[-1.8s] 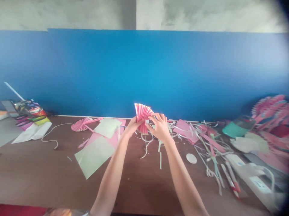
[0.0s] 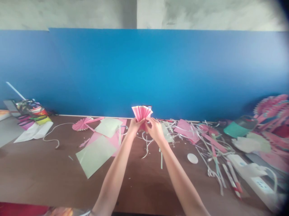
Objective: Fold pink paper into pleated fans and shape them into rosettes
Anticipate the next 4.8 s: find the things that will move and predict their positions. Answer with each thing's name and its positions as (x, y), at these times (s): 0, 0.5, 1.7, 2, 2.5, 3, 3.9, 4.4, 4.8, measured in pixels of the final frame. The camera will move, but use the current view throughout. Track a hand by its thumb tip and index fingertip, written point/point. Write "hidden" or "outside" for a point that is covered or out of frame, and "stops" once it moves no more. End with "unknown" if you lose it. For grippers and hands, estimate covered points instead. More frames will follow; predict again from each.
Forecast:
right hand: (147, 123)/(144, 120) (147, 122)/(146, 117) (148, 121)/(145, 119) (149, 123)/(145, 119) (151, 125)/(145, 117) (151, 124)/(145, 120) (150, 125)/(148, 119) (151, 124)/(147, 121) (153, 121)/(150, 119)

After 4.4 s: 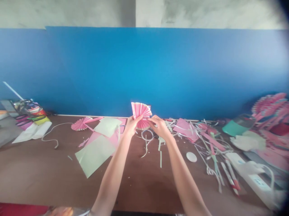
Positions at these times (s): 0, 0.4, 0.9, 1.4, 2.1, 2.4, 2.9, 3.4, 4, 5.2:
right hand: (150, 123)/(146, 120) (153, 120)/(149, 118) (153, 119)/(152, 114) (151, 120)/(151, 115) (151, 120)/(150, 118) (150, 120)/(149, 117) (151, 120)/(148, 121) (151, 120)/(150, 121) (150, 121)/(148, 119) (149, 122)/(148, 122)

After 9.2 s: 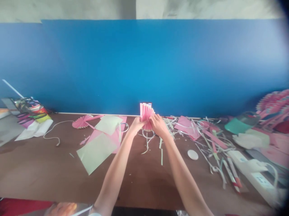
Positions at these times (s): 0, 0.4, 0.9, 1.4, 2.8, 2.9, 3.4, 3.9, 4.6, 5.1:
left hand: (150, 120)/(149, 120) (150, 121)/(150, 117) (150, 120)/(150, 117) (150, 121)/(150, 118) (145, 118)/(145, 116) (145, 118)/(145, 116) (144, 118)/(144, 116) (143, 118)/(141, 118) (143, 118)/(141, 118) (145, 120)/(145, 117)

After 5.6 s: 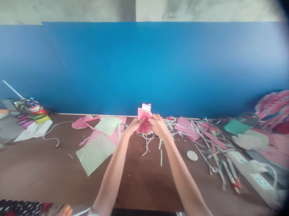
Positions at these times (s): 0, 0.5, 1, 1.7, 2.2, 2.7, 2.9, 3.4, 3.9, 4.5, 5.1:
pink pleated paper fan: (145, 121) (146, 124) (139, 116) (143, 116) (144, 117) (145, 116) (145, 115) (147, 115) (148, 114) (151, 119) (153, 122)
left hand: (146, 119)/(148, 120) (148, 120)/(151, 121) (141, 115)/(141, 113) (142, 116)/(140, 112) (138, 113)/(137, 112) (141, 115)/(144, 115) (142, 114)/(142, 123) (149, 120)/(147, 125) (150, 123)/(149, 122) (149, 124)/(152, 124) (149, 121)/(151, 123)
right hand: (150, 122)/(148, 124) (151, 124)/(150, 125) (151, 119)/(153, 113) (151, 119)/(152, 118) (150, 120)/(150, 118) (149, 119)/(149, 118) (150, 119)/(151, 118) (152, 117)/(154, 117) (151, 119)/(153, 116) (151, 120)/(157, 108) (155, 123)/(158, 111)

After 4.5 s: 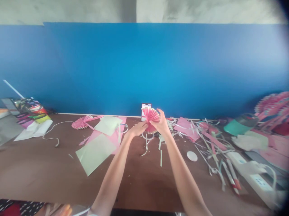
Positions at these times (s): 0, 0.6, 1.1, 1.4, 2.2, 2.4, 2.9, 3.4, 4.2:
pink pleated paper fan: (151, 119) (153, 122) (152, 122) (150, 122) (145, 119) (144, 119) (145, 117) (144, 120) (138, 116)
left hand: (149, 124)/(152, 124) (149, 121)/(151, 123) (150, 123)/(153, 124) (150, 126)/(151, 125) (147, 125)/(147, 119) (147, 123)/(146, 118) (147, 124)/(146, 118) (147, 125)/(147, 119) (140, 119)/(140, 119)
right hand: (151, 120)/(157, 109) (155, 123)/(158, 111) (152, 122)/(157, 109) (151, 123)/(154, 111) (154, 117)/(154, 114) (153, 117)/(153, 114) (153, 118)/(155, 116) (153, 117)/(151, 115) (157, 131)/(157, 130)

